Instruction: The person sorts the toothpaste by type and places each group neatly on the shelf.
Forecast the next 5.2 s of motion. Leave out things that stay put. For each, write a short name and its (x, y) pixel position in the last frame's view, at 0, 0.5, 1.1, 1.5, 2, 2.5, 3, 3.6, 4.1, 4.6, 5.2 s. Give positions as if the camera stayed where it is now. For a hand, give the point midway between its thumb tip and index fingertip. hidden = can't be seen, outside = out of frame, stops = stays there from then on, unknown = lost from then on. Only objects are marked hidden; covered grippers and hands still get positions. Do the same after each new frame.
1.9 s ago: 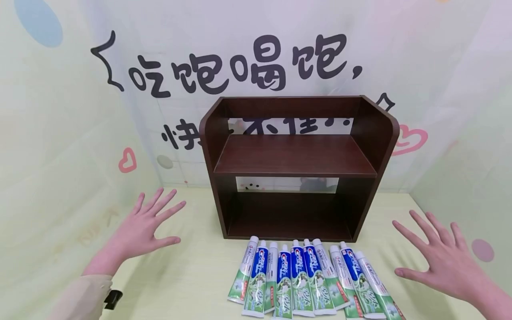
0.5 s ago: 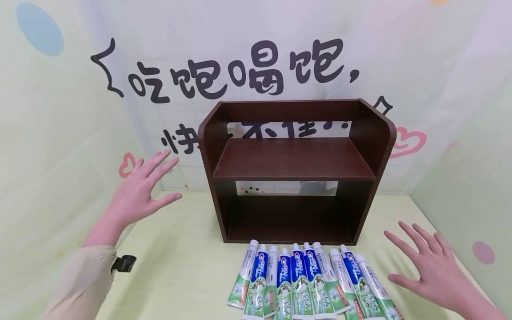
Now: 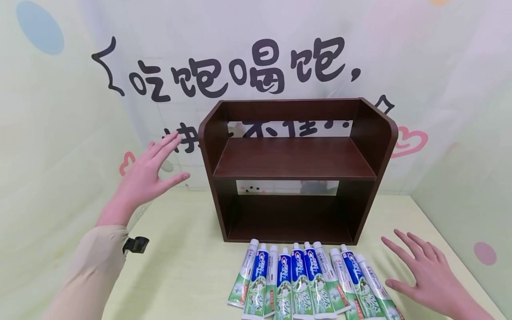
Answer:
white and green toothpaste tube: (380, 291) (380, 291) (380, 291) (380, 291) (380, 291) (380, 291) (379, 290) (379, 290) (379, 290) (379, 285) (356, 267)
left hand: (177, 158) (185, 144) (191, 133) (197, 131) (199, 131) stops
right hand: (374, 260) (368, 262) (362, 264) (363, 271) (363, 275) (361, 276) (361, 276) (360, 276) (360, 277) (363, 272) (337, 251)

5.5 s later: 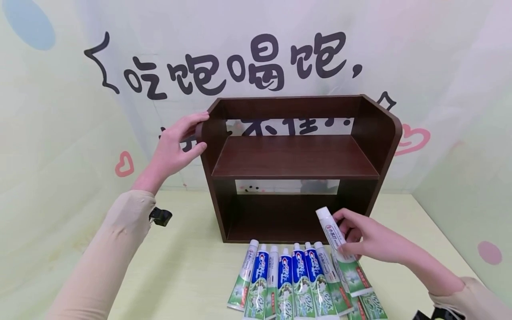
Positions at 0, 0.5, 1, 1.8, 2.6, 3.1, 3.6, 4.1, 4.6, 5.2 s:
white and green toothpaste tube: (343, 252) (323, 223) (302, 196) (269, 159) (241, 133) (230, 137) (227, 143) (224, 149) (223, 152) (222, 154)
right hand: (324, 236) (308, 209) (291, 184) (261, 148) (237, 122) (227, 124) (221, 133) (216, 146) (217, 154) (217, 158)

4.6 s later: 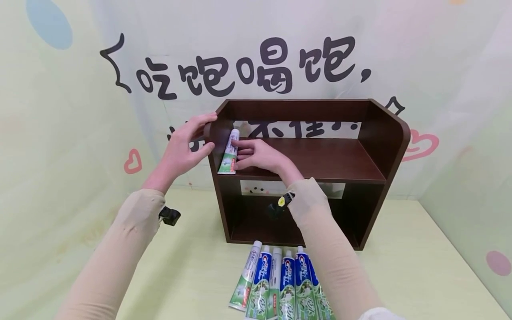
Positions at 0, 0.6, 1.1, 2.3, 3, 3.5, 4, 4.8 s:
right hand: (225, 154) (224, 158) (225, 159) (223, 158) (245, 158) (275, 167) (292, 179) (319, 208)

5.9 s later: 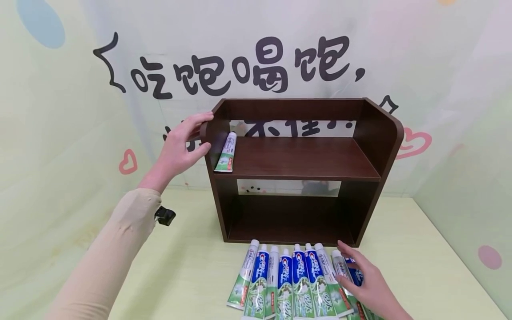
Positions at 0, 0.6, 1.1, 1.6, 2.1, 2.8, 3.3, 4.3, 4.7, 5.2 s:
white and green toothpaste tube: (346, 285) (346, 285) (346, 285) (346, 286) (346, 286) (345, 286) (344, 286) (347, 280) (350, 269) (343, 254)
right hand: (326, 256) (329, 266) (333, 271) (333, 277) (332, 279) (331, 278) (330, 276) (334, 270) (336, 259) (331, 243)

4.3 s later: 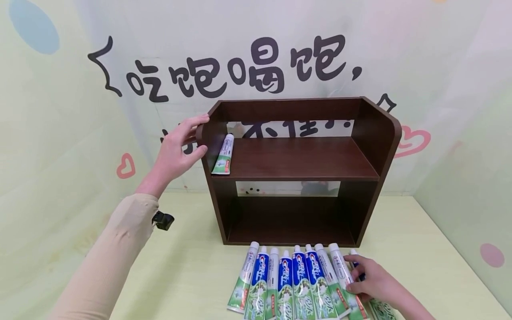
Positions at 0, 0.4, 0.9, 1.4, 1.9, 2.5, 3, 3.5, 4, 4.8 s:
white and green toothpaste tube: (346, 282) (349, 271) (342, 256) (334, 241) (324, 226) (313, 210) (307, 198) (300, 189) (294, 174) (281, 148)
right hand: (334, 271) (336, 260) (330, 244) (323, 229) (315, 217) (305, 204) (299, 192) (294, 183) (287, 170) (274, 144)

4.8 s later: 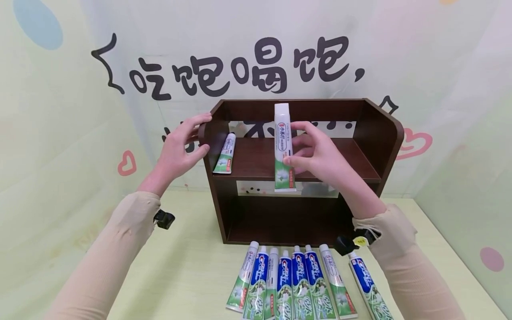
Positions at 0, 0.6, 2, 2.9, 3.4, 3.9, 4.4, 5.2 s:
white and green toothpaste tube: (283, 148) (271, 133) (262, 142) (261, 146) (262, 151) (262, 152) stops
right hand: (277, 144) (263, 129) (255, 140) (256, 142) (253, 150) (254, 152) (254, 155) (253, 157)

